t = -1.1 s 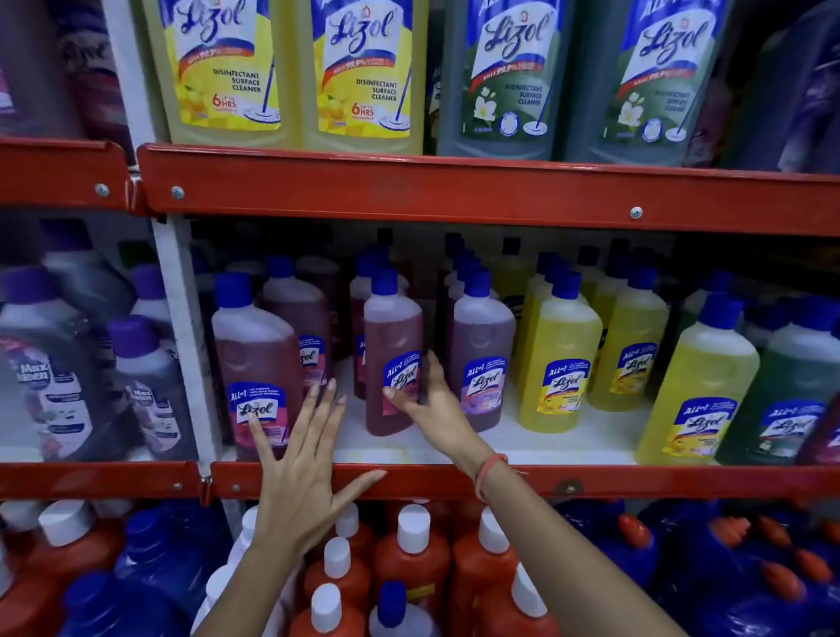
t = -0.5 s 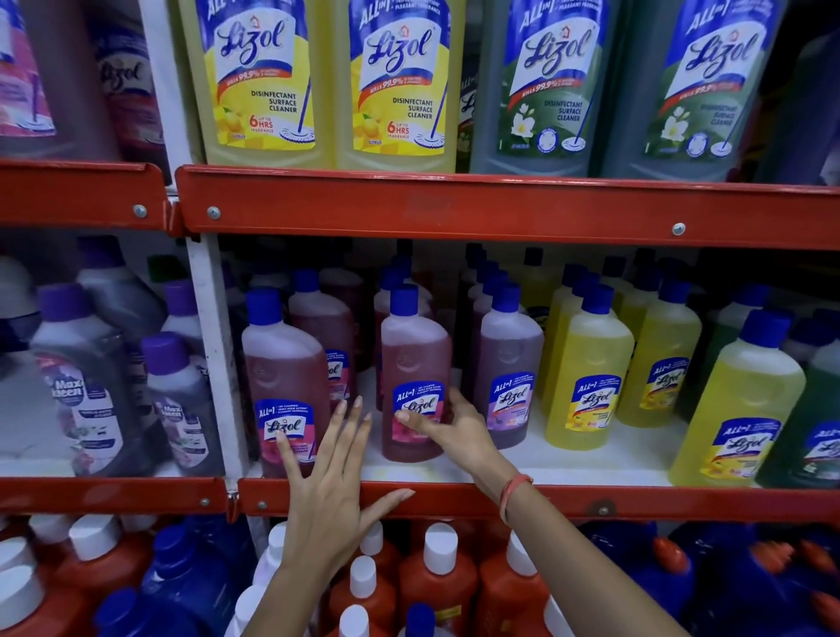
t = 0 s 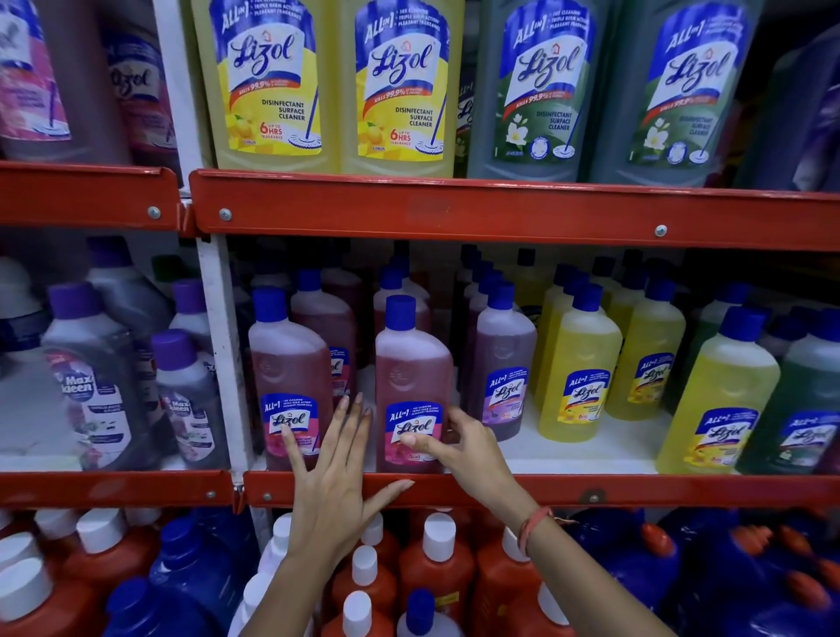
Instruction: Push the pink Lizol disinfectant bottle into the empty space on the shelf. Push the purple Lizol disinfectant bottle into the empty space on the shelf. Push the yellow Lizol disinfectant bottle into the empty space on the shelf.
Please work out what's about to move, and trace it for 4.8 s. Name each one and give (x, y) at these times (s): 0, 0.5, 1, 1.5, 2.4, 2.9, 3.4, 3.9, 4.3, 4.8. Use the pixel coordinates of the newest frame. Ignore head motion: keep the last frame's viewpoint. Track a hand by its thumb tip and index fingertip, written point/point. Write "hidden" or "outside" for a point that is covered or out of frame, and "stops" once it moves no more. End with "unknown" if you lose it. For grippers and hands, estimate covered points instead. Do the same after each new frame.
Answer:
purple Lizol bottle: (501, 365) (501, 365) (500, 365) (505, 379) (511, 394) stops
yellow Lizol bottle: (580, 366) (580, 366) (580, 366) (580, 366) (580, 366) (581, 366) (592, 387) (605, 395) stops
left hand: (409, 475)/(366, 410) (409, 475)/(367, 409) (393, 472)/(367, 449) (390, 482)/(369, 458) (391, 498)/(367, 461) (389, 498)/(366, 462) (392, 495)/(365, 465) (393, 497)/(367, 467) (379, 454)/(370, 423) (347, 434)/(383, 408)
right hand: (404, 438)/(421, 413) (467, 403)/(476, 392) (484, 385)/(513, 368) (490, 405)/(511, 394) (575, 404)/(572, 399) (572, 380)/(585, 376) (586, 406)/(593, 395) (601, 424)/(604, 408) (570, 420)/(568, 403) (447, 409)/(414, 413)

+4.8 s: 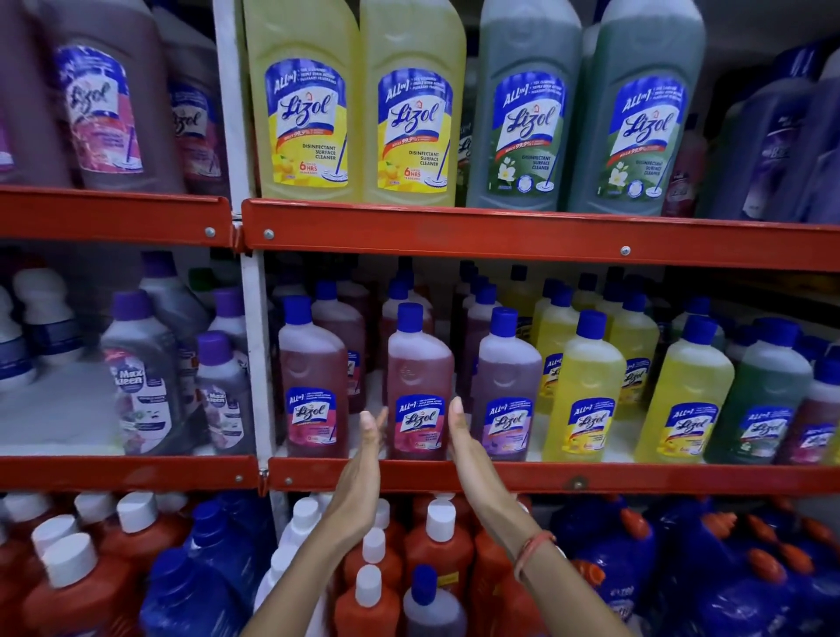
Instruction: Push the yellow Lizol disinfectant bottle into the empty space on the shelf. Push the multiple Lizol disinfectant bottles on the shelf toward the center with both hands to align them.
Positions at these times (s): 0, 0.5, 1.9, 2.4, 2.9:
yellow Lizol bottle: (585, 391) (585, 391) (585, 391) (603, 392) (604, 392)
left hand: (368, 414)/(392, 401) (363, 413)/(381, 400) (514, 419)/(515, 419) (597, 407)/(604, 413) (596, 409)/(600, 413)
right hand: (449, 397)/(419, 406) (431, 407)/(420, 402) (628, 407)/(596, 416) (647, 406)/(637, 384) (659, 405)/(644, 380)

